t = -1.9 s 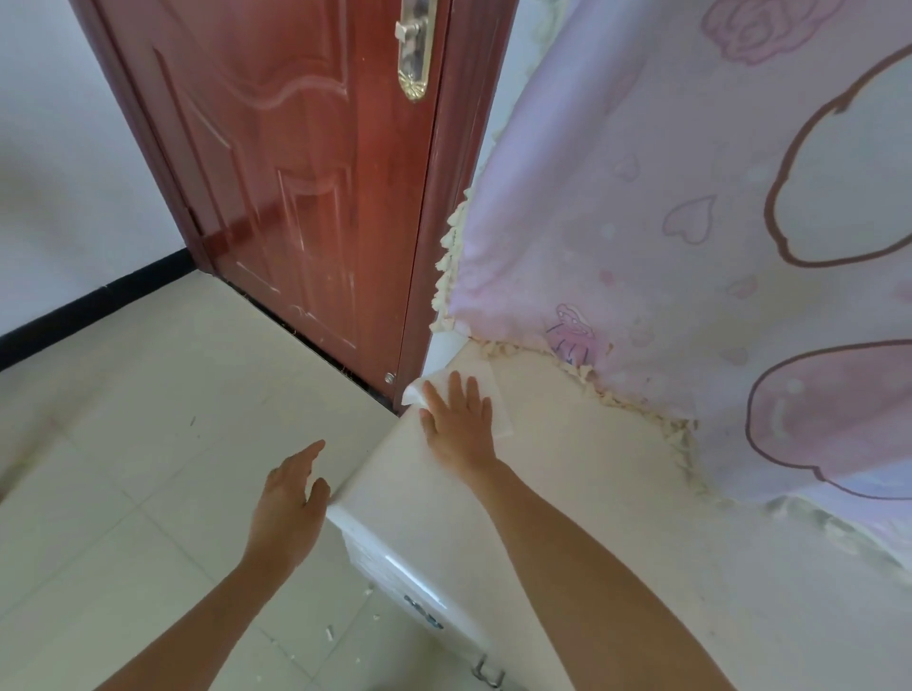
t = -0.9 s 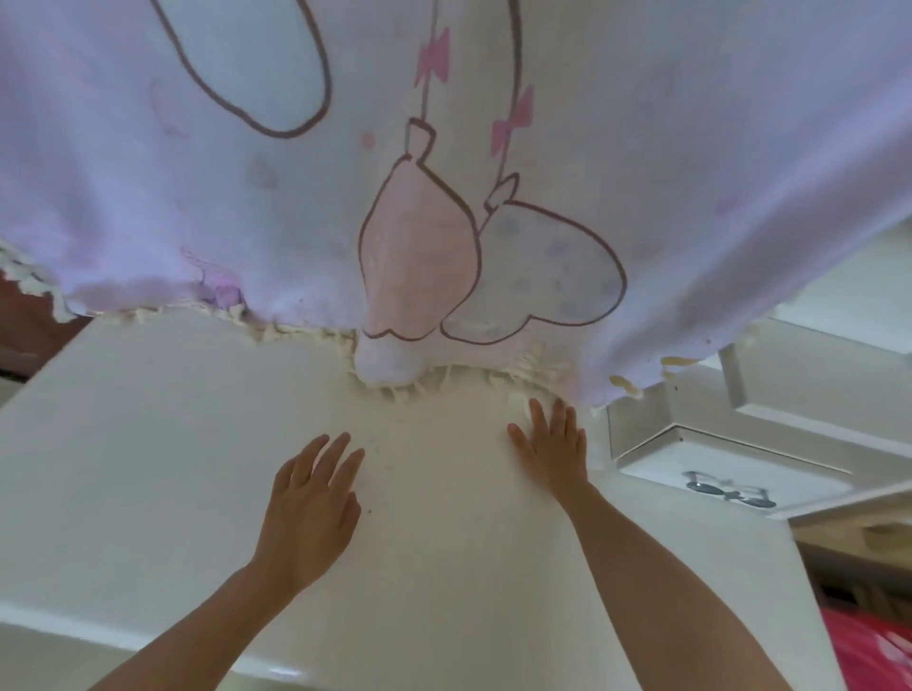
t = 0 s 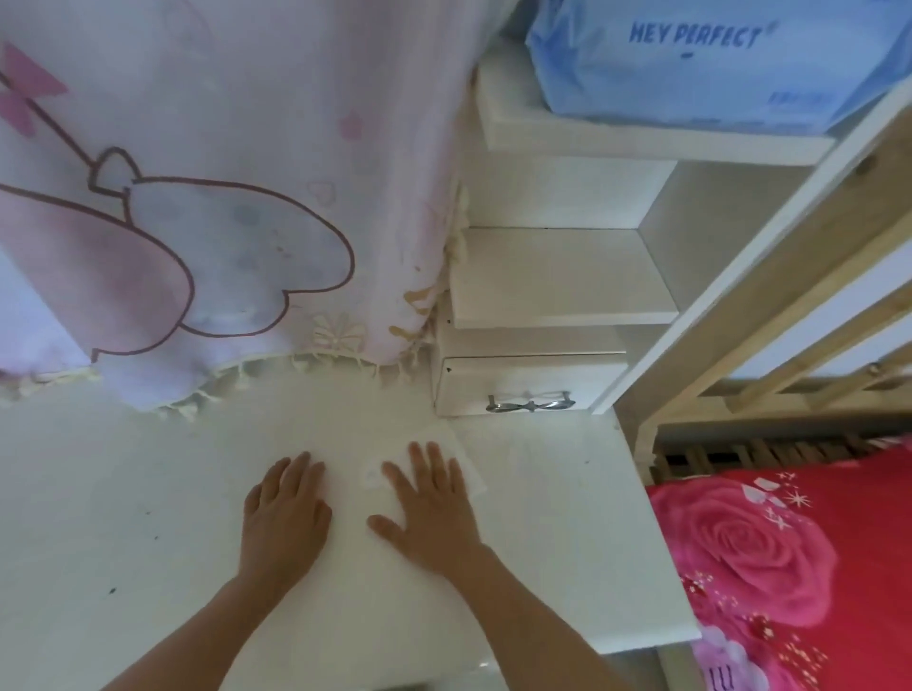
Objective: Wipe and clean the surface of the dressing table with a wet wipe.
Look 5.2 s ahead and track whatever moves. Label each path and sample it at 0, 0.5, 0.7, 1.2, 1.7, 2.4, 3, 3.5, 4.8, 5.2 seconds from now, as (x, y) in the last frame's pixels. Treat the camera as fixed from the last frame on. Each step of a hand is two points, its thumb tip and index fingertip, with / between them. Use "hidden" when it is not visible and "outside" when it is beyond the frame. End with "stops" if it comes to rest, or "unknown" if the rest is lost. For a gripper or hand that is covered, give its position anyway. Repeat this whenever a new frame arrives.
white wet wipe: (428, 463) (605, 436) (594, 443) (581, 549) (344, 544) outside outside hidden hidden hidden
left hand: (320, 503)/(311, 476) (349, 505)/(333, 488) (360, 512)/(347, 483) (315, 602)/(311, 562) outside outside unknown
right hand: (370, 522)/(385, 465) (557, 441)/(575, 411) (576, 465)/(602, 432) (539, 640)/(565, 549) outside/(227, 612) outside outside unknown

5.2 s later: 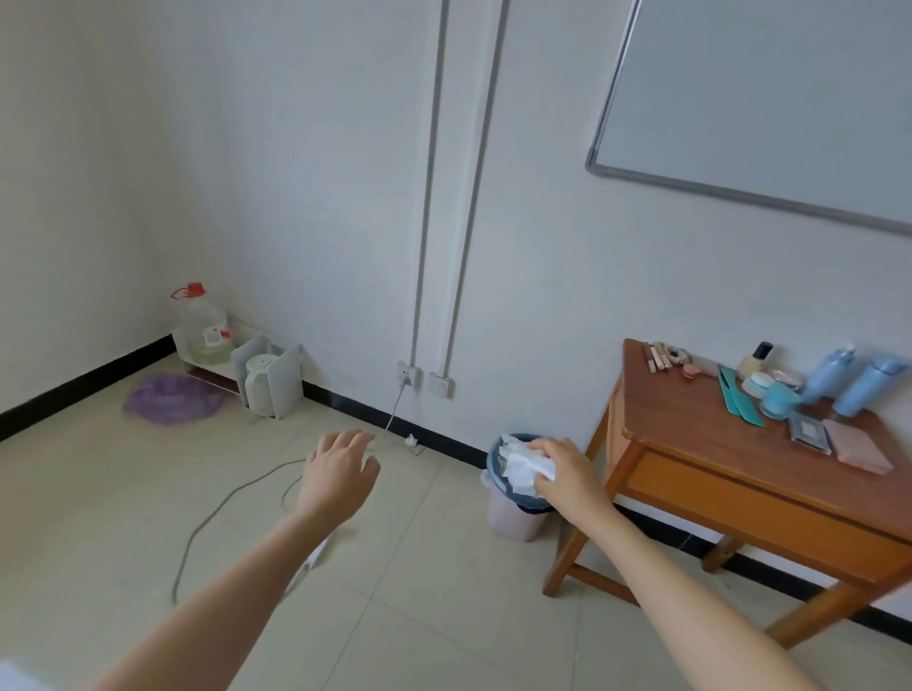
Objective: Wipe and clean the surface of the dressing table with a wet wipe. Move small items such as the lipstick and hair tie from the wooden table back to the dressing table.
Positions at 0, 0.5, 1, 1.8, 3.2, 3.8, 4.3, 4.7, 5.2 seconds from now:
white wet wipe: (527, 467) (565, 483) (546, 441) (535, 444) (535, 444) (535, 444) (535, 444) (535, 444) hidden
gold cosmetic tube: (663, 355) (663, 355) (663, 355) (663, 355) (663, 355) (657, 350) (698, 335) (702, 345) (697, 346)
pale green scrunchie hair tie: (677, 355) (677, 355) (677, 355) (677, 355) (677, 355) (675, 350) (704, 334) (706, 341) (701, 343)
left hand: (369, 450)/(370, 425) (482, 402)/(482, 393) (495, 364)/(495, 360) (572, 315)/(580, 311) (635, 362)/(637, 365) (632, 373)/(635, 367) (664, 359)/(646, 343) (652, 361)/(642, 364) (652, 363)/(649, 361)
right hand: (536, 474)/(527, 444) (573, 438)/(568, 421) (567, 379)/(570, 370) (646, 338)/(656, 331) (663, 355)/(661, 353) (664, 355)/(662, 346) (699, 339)/(700, 330) (702, 349)/(702, 339) (695, 350)/(696, 341)

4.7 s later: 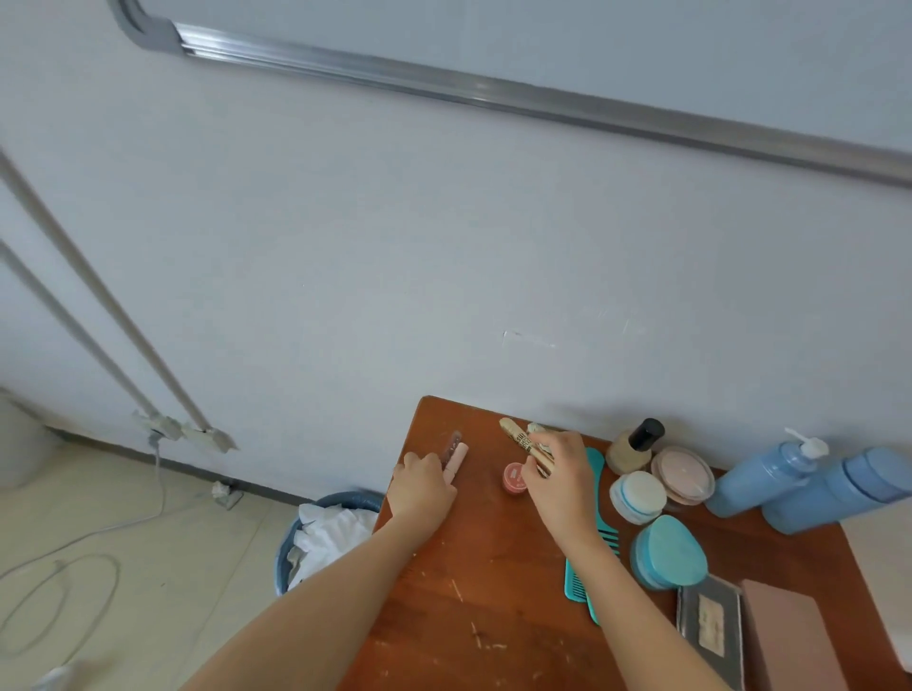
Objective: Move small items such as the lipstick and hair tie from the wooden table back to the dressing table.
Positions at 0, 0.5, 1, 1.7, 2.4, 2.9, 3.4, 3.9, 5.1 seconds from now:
pair of dark red and pink lipsticks: (452, 459) (442, 462) (453, 441) outside hidden hidden hidden hidden hidden
gold cosmetic tube: (527, 445) (515, 455) (520, 474) outside hidden hidden hidden hidden hidden
pale green scrunchie hair tie: (539, 433) (525, 442) (539, 464) hidden hidden hidden hidden hidden hidden
left hand: (447, 466)/(435, 465) (441, 480)/(434, 477) (454, 465)/(448, 456) outside unknown
right hand: (525, 457)/(530, 431) (509, 467)/(515, 441) (516, 490)/(521, 461) outside unknown

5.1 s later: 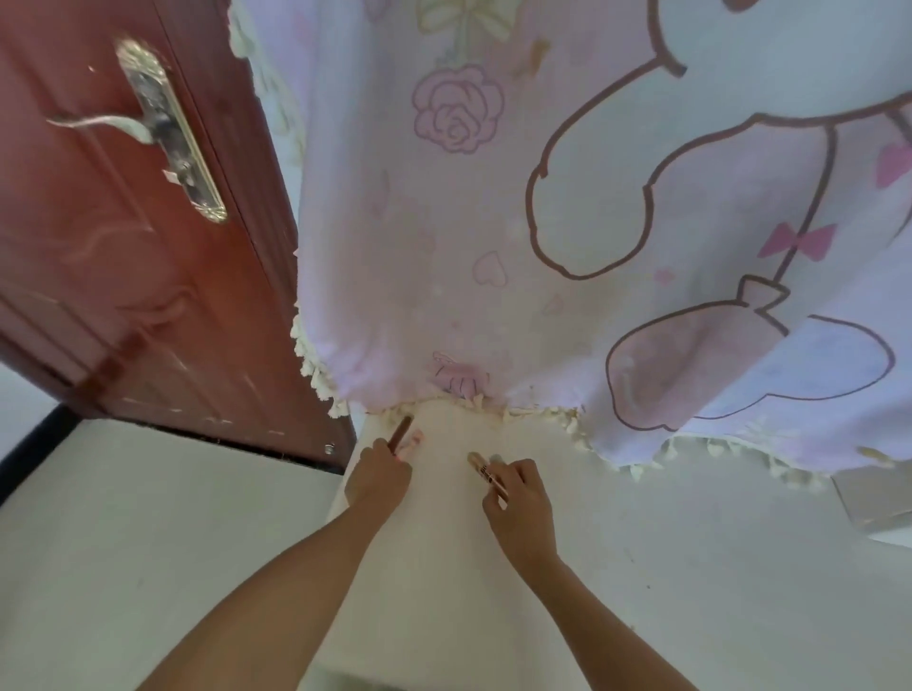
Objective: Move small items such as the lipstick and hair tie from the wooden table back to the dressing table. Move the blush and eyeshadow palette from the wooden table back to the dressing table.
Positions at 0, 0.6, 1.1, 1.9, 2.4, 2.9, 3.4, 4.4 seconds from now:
gold cosmetic tube: (489, 477) (477, 473) (424, 439) (430, 441) (430, 441) (430, 441) hidden hidden
pale green scrunchie hair tie: hidden hidden (443, 444) (452, 435) (453, 427) stops
left hand: (399, 454)/(384, 456) (406, 463)/(391, 445) (404, 458)/(391, 443) (379, 442)/(377, 423) (200, 551)/(176, 515) outside unknown
right hand: (496, 500)/(488, 470) (483, 494)/(479, 462) (436, 451)/(430, 439) (461, 441)/(450, 413) (308, 523)/(299, 492) outside unknown

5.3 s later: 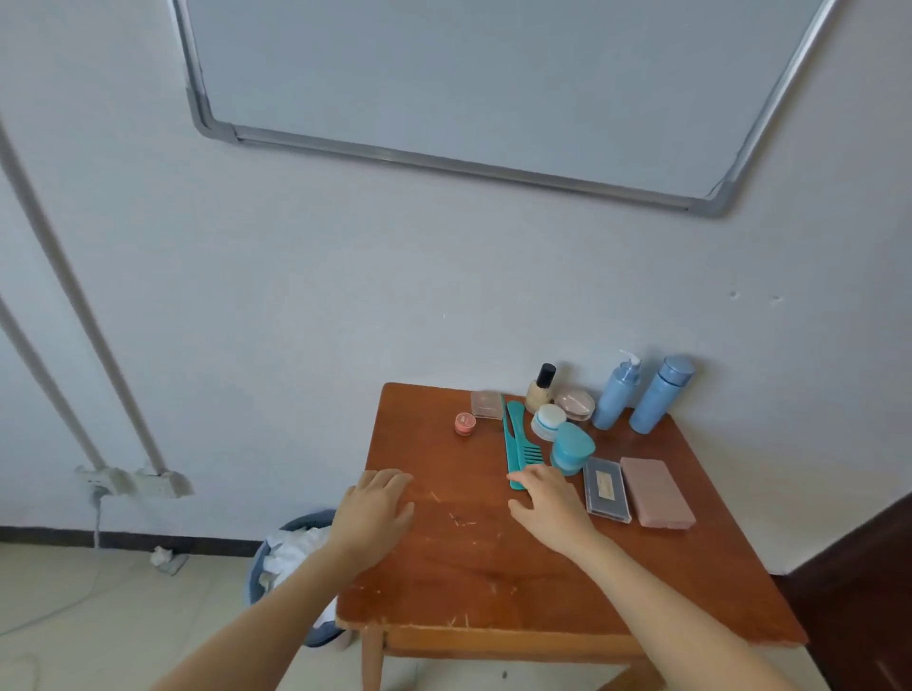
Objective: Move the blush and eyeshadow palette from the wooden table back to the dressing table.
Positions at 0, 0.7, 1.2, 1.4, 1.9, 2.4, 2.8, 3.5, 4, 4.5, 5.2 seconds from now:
small round pink blush: (465, 423) (465, 424) (455, 423) (425, 415) (401, 446) outside hidden hidden hidden hidden hidden
small square eyeshadow palette: (487, 405) (483, 402) (476, 410) (468, 409) (452, 475) outside hidden hidden hidden hidden hidden
left hand: (410, 491)/(411, 464) (469, 432)/(466, 409) (457, 422)/(456, 407) (428, 416)/(427, 394) (399, 453)/(416, 425) outside unknown
right hand: (505, 497)/(504, 468) (483, 413)/(476, 389) (472, 422)/(472, 396) (461, 422)/(462, 388) (433, 488)/(458, 445) outside unknown

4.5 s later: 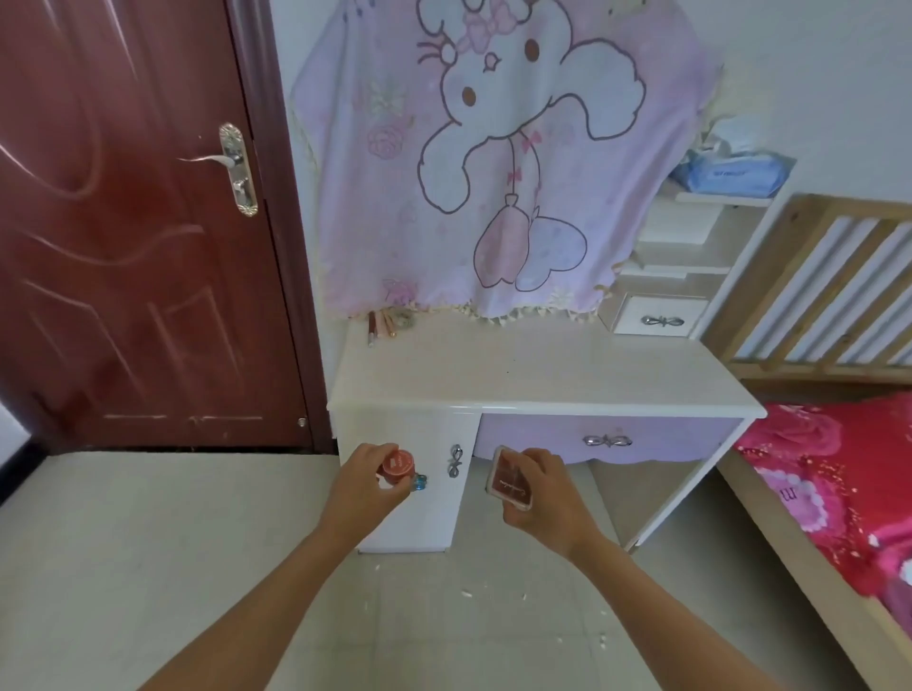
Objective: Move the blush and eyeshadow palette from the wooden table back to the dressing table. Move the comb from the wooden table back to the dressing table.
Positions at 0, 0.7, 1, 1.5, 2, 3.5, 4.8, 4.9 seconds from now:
small round pink blush: (398, 464) (390, 362) (403, 349) (407, 332) (406, 333) hidden hidden hidden
small square eyeshadow palette: (512, 479) (452, 370) (449, 356) (438, 337) (425, 332) hidden hidden hidden
left hand: (406, 479)/(399, 449) (397, 362)/(388, 353) (407, 347)/(400, 342) (412, 352)/(403, 334) (401, 350)/(392, 333) outside unknown
right hand: (506, 505)/(501, 451) (448, 384)/(445, 354) (446, 367)/(443, 342) (439, 345)/(432, 326) (428, 338)/(419, 325) outside unknown

